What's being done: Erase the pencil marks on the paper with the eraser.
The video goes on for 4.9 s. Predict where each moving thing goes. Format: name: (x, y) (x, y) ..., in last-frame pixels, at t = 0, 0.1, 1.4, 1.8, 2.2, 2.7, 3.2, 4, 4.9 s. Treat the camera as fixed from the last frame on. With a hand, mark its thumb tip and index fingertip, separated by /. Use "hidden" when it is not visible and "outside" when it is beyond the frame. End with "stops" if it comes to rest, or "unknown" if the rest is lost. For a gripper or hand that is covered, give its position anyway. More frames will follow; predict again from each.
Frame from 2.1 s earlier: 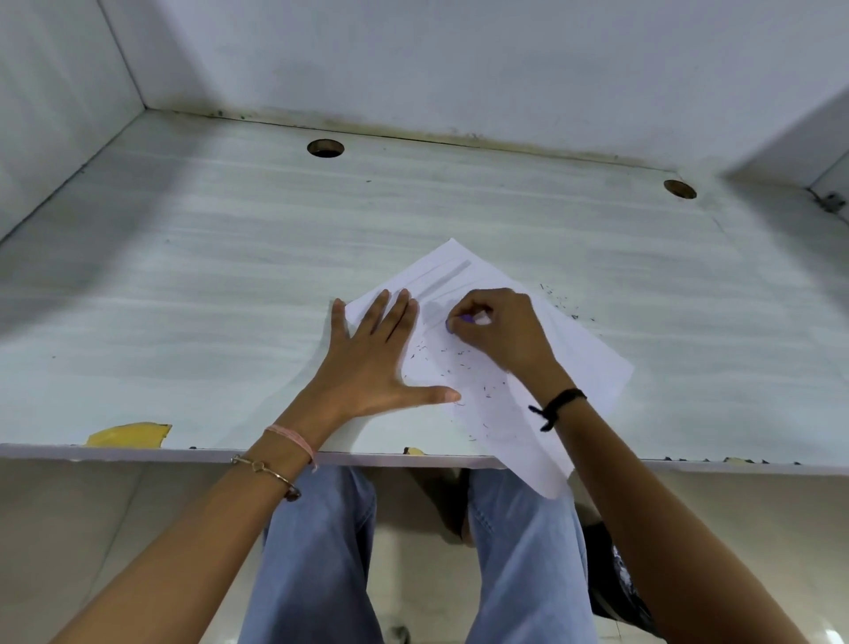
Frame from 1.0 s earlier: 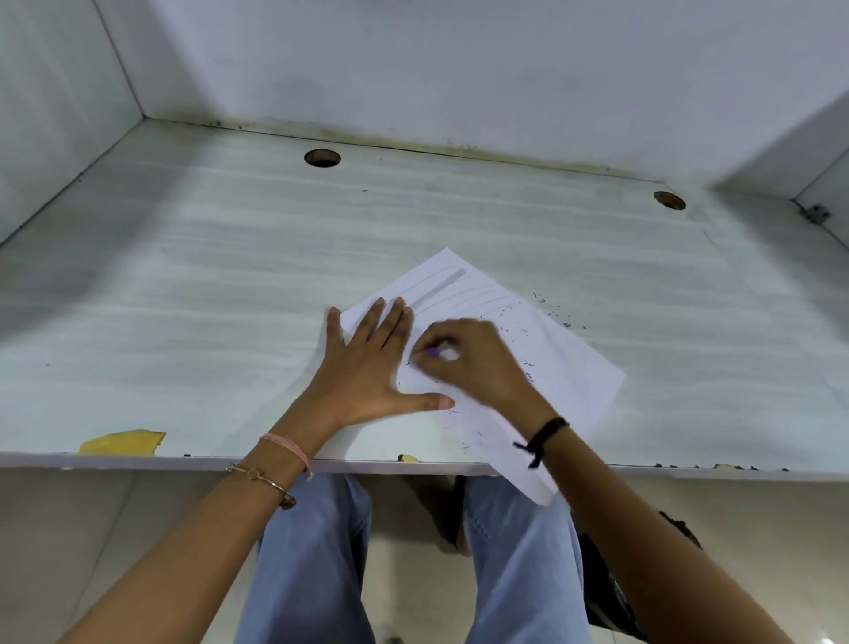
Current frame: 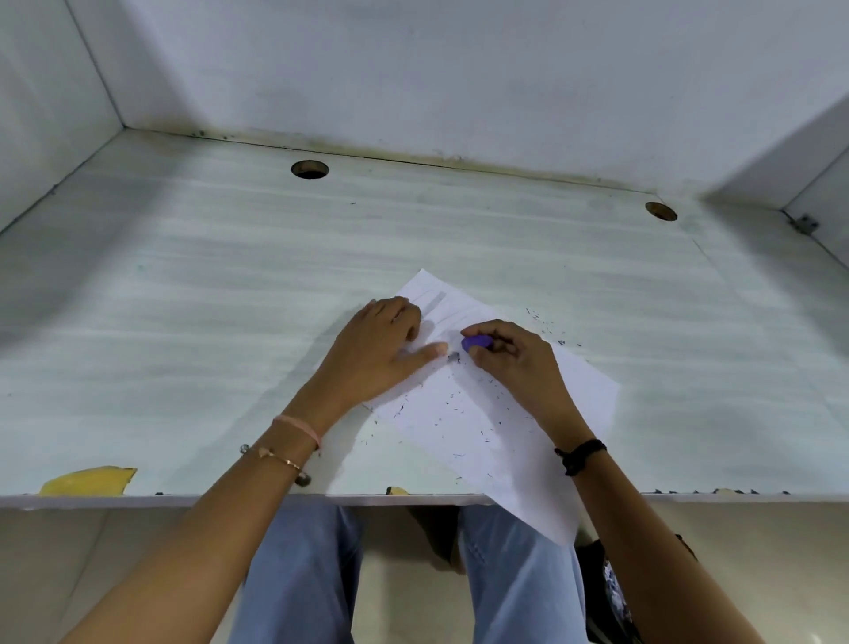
small purple eraser: (478, 343) (473, 345) (460, 352) (464, 352) (495, 327) (465, 354) (492, 327) (492, 327) (532, 306)
left hand: (448, 347)/(410, 340) (433, 326)/(426, 325) (434, 330)/(460, 310) (433, 332)/(460, 313) (433, 329)/(460, 311) (434, 330)/(461, 310) (433, 329)/(460, 308) (497, 357)/(480, 298) (496, 359)/(481, 295)
right hand: (477, 353)/(468, 338) (472, 352)/(466, 343) (458, 356)/(454, 356) (457, 358)/(454, 356) (484, 328)/(483, 327) (458, 360)/(456, 361) (479, 328)/(479, 332) (484, 329)/(482, 326) (522, 307)/(520, 312)

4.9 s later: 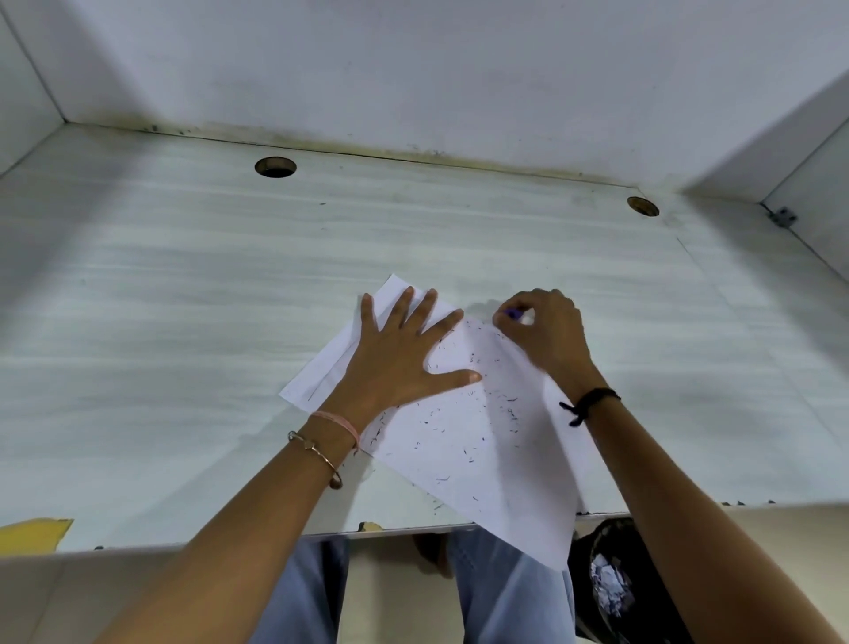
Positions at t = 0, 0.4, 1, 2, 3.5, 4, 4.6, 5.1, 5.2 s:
small purple eraser: (513, 315) (495, 317) (497, 320) (501, 320) (406, 375) (401, 385) (400, 386) (418, 361) (379, 405)
left hand: (476, 373)/(460, 304) (477, 372)/(461, 303) (477, 372)/(461, 303) (456, 346)/(437, 300) (414, 436)/(363, 332) stops
right hand: (503, 316)/(501, 321) (479, 320)/(479, 324) (483, 321)/(483, 326) (489, 323)/(490, 327) (395, 385)/(391, 383) (388, 394)/(387, 394) (388, 396)/(387, 394) (407, 369)/(407, 369) (373, 416)/(372, 413)

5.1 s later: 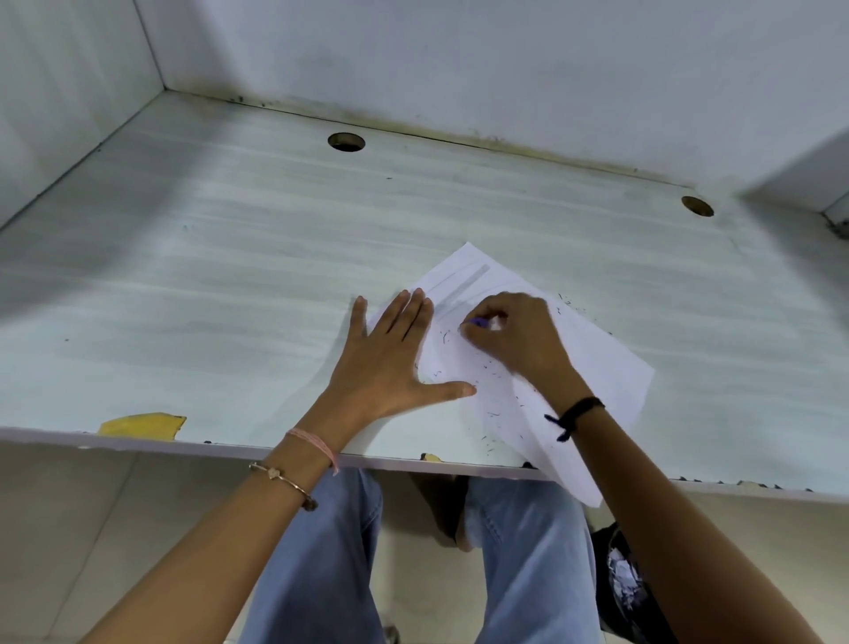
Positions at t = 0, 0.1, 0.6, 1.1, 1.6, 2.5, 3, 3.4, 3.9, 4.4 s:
small purple eraser: (478, 323) (441, 356) (454, 346) (491, 317) (511, 313) (485, 327) (480, 325) (509, 309) (477, 325) (504, 310)
left hand: (472, 385)/(426, 292) (470, 386)/(427, 293) (470, 383)/(426, 292) (471, 386)/(428, 292) (467, 375)/(428, 291) (497, 359)/(470, 283) stops
right hand: (467, 329)/(467, 329) (434, 365)/(434, 363) (442, 355)/(441, 352) (479, 322)/(478, 323) (498, 319)/(500, 319) (488, 333)/(481, 330) (480, 332)/(475, 330) (500, 315)/(498, 315) (474, 333)/(472, 332) (497, 315)/(495, 317)

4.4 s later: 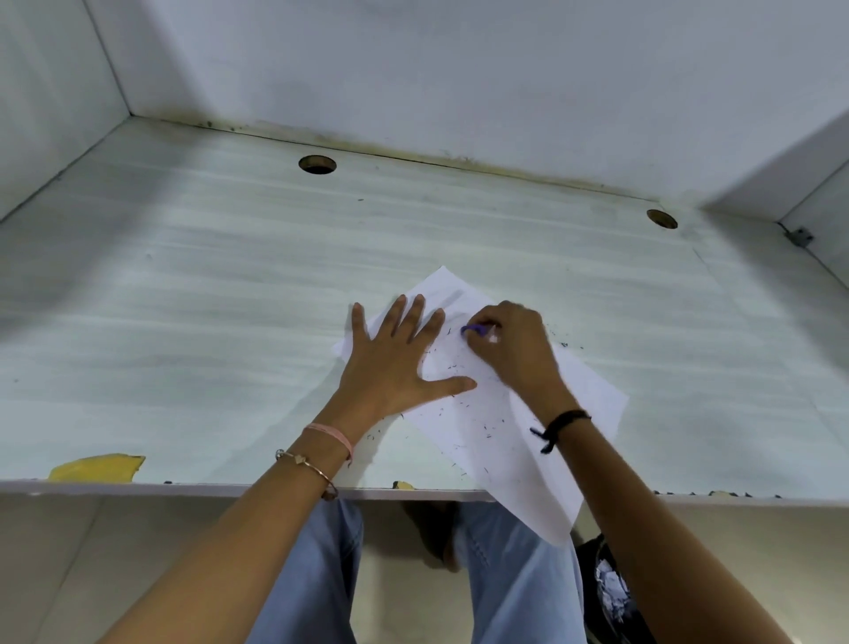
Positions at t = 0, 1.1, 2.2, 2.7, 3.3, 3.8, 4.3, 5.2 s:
small purple eraser: (475, 329) (484, 331) (504, 320) (490, 328) (508, 316) (484, 323) (518, 310) (531, 308)
left hand: (470, 379)/(441, 303) (469, 381)/(441, 304) (498, 359)/(478, 299) (497, 361)/(480, 300) (495, 359)/(478, 299) (494, 359)/(477, 297) (494, 355)/(476, 297) (514, 344)/(493, 293)
right hand: (469, 335)/(466, 336) (478, 334)/(477, 336) (496, 322)/(496, 324) (487, 333)/(484, 331) (499, 320)/(498, 323) (479, 327)/(480, 330) (504, 315)/(507, 320) (522, 312)/(523, 315)

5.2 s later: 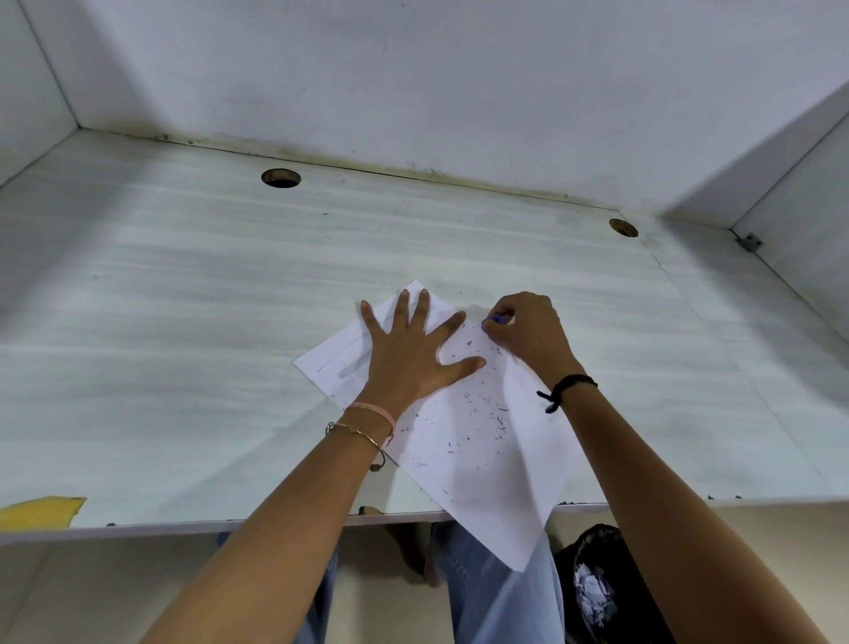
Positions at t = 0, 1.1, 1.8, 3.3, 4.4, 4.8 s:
small purple eraser: (499, 320) (477, 330) (478, 327) (385, 389) (413, 356) (406, 361)
left hand: (482, 358)/(461, 305) (481, 359)/(460, 306) (478, 357)/(455, 305) (408, 415)/(365, 330) stops
right hand: (489, 324)/(491, 327) (466, 336)/(470, 338) (464, 330)/(468, 334) (377, 393)/(378, 394) (405, 358)/(410, 363) (395, 368)/(399, 371)

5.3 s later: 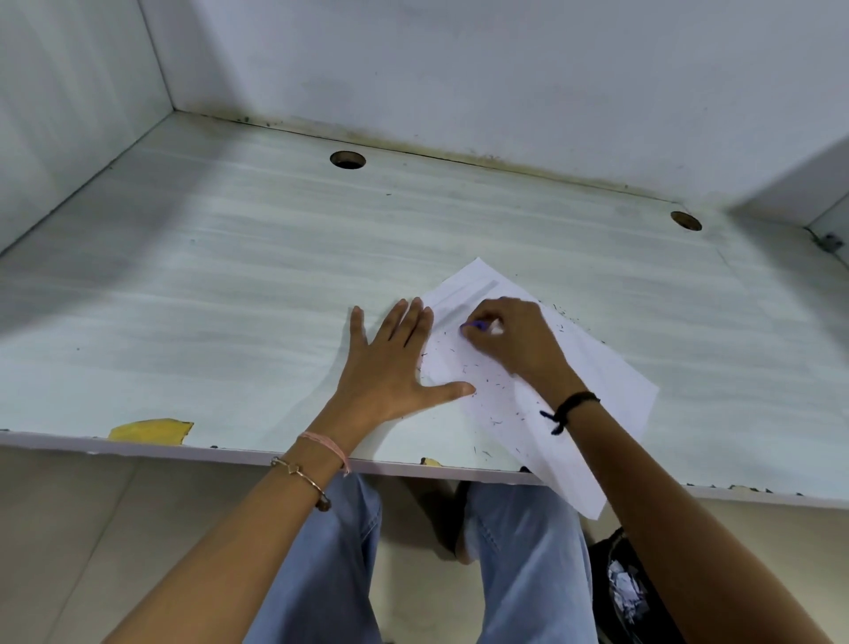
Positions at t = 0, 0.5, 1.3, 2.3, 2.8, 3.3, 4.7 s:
small purple eraser: (479, 325) (491, 326) (495, 318) (513, 307) (475, 336) (505, 312) (529, 304)
left hand: (469, 385)/(427, 301) (469, 375)/(427, 302) (494, 372)/(451, 292) (494, 370)/(451, 292) (495, 371)/(451, 293) (493, 370)/(452, 293) (488, 353)/(455, 293)
right hand: (468, 328)/(470, 332) (480, 331)/(485, 332) (489, 324)/(486, 324) (507, 310)/(506, 311) (471, 341)/(470, 343) (497, 317)/(496, 319) (533, 307)/(530, 307)

